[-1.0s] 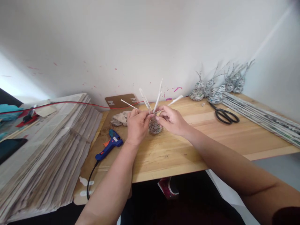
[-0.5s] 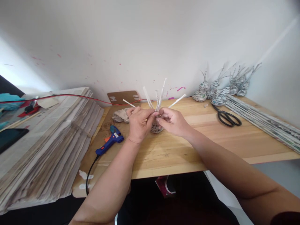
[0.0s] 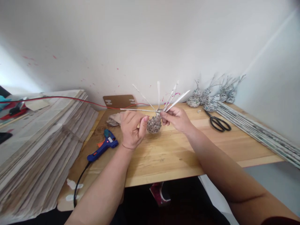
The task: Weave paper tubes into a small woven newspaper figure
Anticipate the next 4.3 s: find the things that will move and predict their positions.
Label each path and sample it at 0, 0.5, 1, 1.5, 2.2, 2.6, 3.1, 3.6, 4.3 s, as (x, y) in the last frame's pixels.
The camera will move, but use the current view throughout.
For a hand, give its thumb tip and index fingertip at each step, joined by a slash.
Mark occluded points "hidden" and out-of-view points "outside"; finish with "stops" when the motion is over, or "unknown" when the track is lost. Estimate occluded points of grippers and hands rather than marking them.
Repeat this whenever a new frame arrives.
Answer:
woven newspaper figure with protruding paper tubes: (155, 122) (157, 129) (156, 130) (156, 133) (155, 136) (157, 136) (159, 138) (158, 136) (159, 135)
left hand: (147, 117)/(149, 120) (160, 121)/(157, 115) (154, 116)/(153, 116) (158, 120)/(152, 115) (157, 119)/(155, 118) (159, 122)/(155, 120) (161, 124)/(156, 121) (159, 121)/(154, 119) (155, 118)/(154, 116)
right hand: (159, 113)/(161, 116) (158, 118)/(160, 119) (159, 116)/(160, 118) (158, 121)/(158, 121) (156, 121)/(159, 124) (157, 119)/(160, 117) (155, 119)/(158, 117) (155, 119)/(156, 119) (157, 118)/(159, 121)

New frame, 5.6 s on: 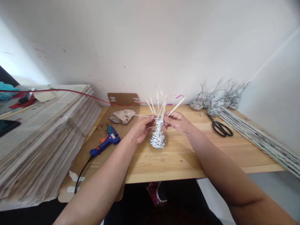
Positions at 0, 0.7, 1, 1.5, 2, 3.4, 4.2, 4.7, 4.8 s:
woven newspaper figure with protruding paper tubes: (158, 134) (157, 133) (159, 135) (161, 136) (160, 134) (156, 130) (157, 129) (154, 128) (154, 128)
left hand: (157, 116)/(155, 118) (162, 118)/(158, 118) (158, 115)/(156, 120) (159, 116)/(159, 118) (160, 119)/(157, 120) (159, 118)/(160, 117) (162, 121)/(160, 120) (157, 114)/(152, 115) (157, 114)/(153, 116)
right hand: (164, 119)/(163, 120) (160, 120)/(162, 121) (160, 120)/(163, 121) (163, 121)/(166, 121) (163, 122)/(165, 123) (161, 118)/(165, 121) (161, 116)/(165, 121) (158, 121)/(161, 123) (157, 123)/(160, 122)

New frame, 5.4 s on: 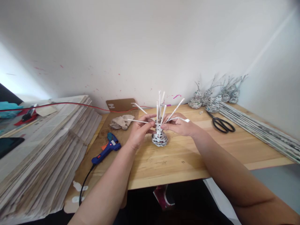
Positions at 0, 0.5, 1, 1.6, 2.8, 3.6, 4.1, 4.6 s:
left hand: (155, 123)/(156, 117) (156, 125)/(155, 125) (158, 124)/(155, 130) (158, 125)/(155, 128) (156, 121)/(155, 123) (155, 119)/(156, 124) (154, 120)/(155, 118) (155, 123)/(156, 114)
right hand: (160, 127)/(161, 128) (161, 131)/(163, 130) (160, 129)/(163, 129) (161, 128)/(162, 126) (156, 123)/(158, 124) (156, 120)/(157, 122) (156, 122)/(160, 125) (156, 121)/(159, 125)

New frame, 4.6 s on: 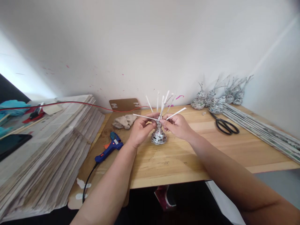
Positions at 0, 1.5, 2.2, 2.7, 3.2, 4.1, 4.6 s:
left hand: (158, 123)/(159, 115) (152, 120)/(152, 114) (156, 119)/(151, 118) (160, 123)/(158, 120) (158, 121)/(157, 122) stops
right hand: (159, 121)/(162, 125) (159, 120)/(162, 124) (157, 123)/(161, 124) (159, 124)/(163, 125) (158, 125)/(162, 124) (166, 113)/(173, 114) (159, 123)/(157, 117)

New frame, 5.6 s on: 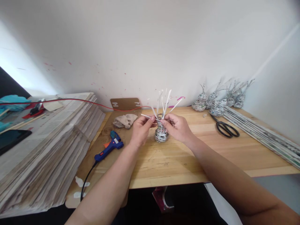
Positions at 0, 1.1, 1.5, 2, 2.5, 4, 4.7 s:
woven newspaper figure with protruding paper tubes: (161, 131) (161, 132) (159, 131) (158, 132) (158, 133) (159, 139) (159, 137)
right hand: (160, 121)/(164, 124) (162, 119)/(163, 123) (165, 117)/(165, 117) (162, 121)/(163, 118) (160, 122)/(161, 120) (152, 124)/(155, 121) (153, 118)/(159, 119)

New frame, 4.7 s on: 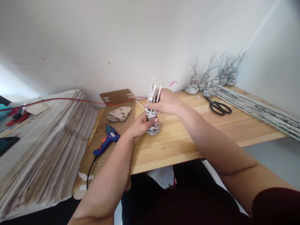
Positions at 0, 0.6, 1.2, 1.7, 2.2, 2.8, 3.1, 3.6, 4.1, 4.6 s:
woven newspaper figure with protruding paper tubes: (153, 124) (151, 123) (150, 123) (150, 121) (151, 123) (148, 123) (148, 121) (147, 121) stops
left hand: (162, 121)/(158, 120) (143, 102)/(145, 107) (141, 102)/(145, 106) (149, 107)/(152, 105) (155, 112)/(154, 105) (151, 110)/(147, 102) (145, 106)/(142, 101) (145, 104)/(143, 106) (146, 105)/(140, 106) (144, 103)/(138, 107)
right hand: (145, 106)/(151, 107) (145, 106)/(150, 107) (145, 105)/(150, 107) (149, 107)/(151, 101) (153, 114)/(149, 108) (151, 114)/(153, 111) (150, 114)/(154, 112) (150, 114)/(154, 112) (152, 109)/(154, 106) (153, 112)/(149, 107)

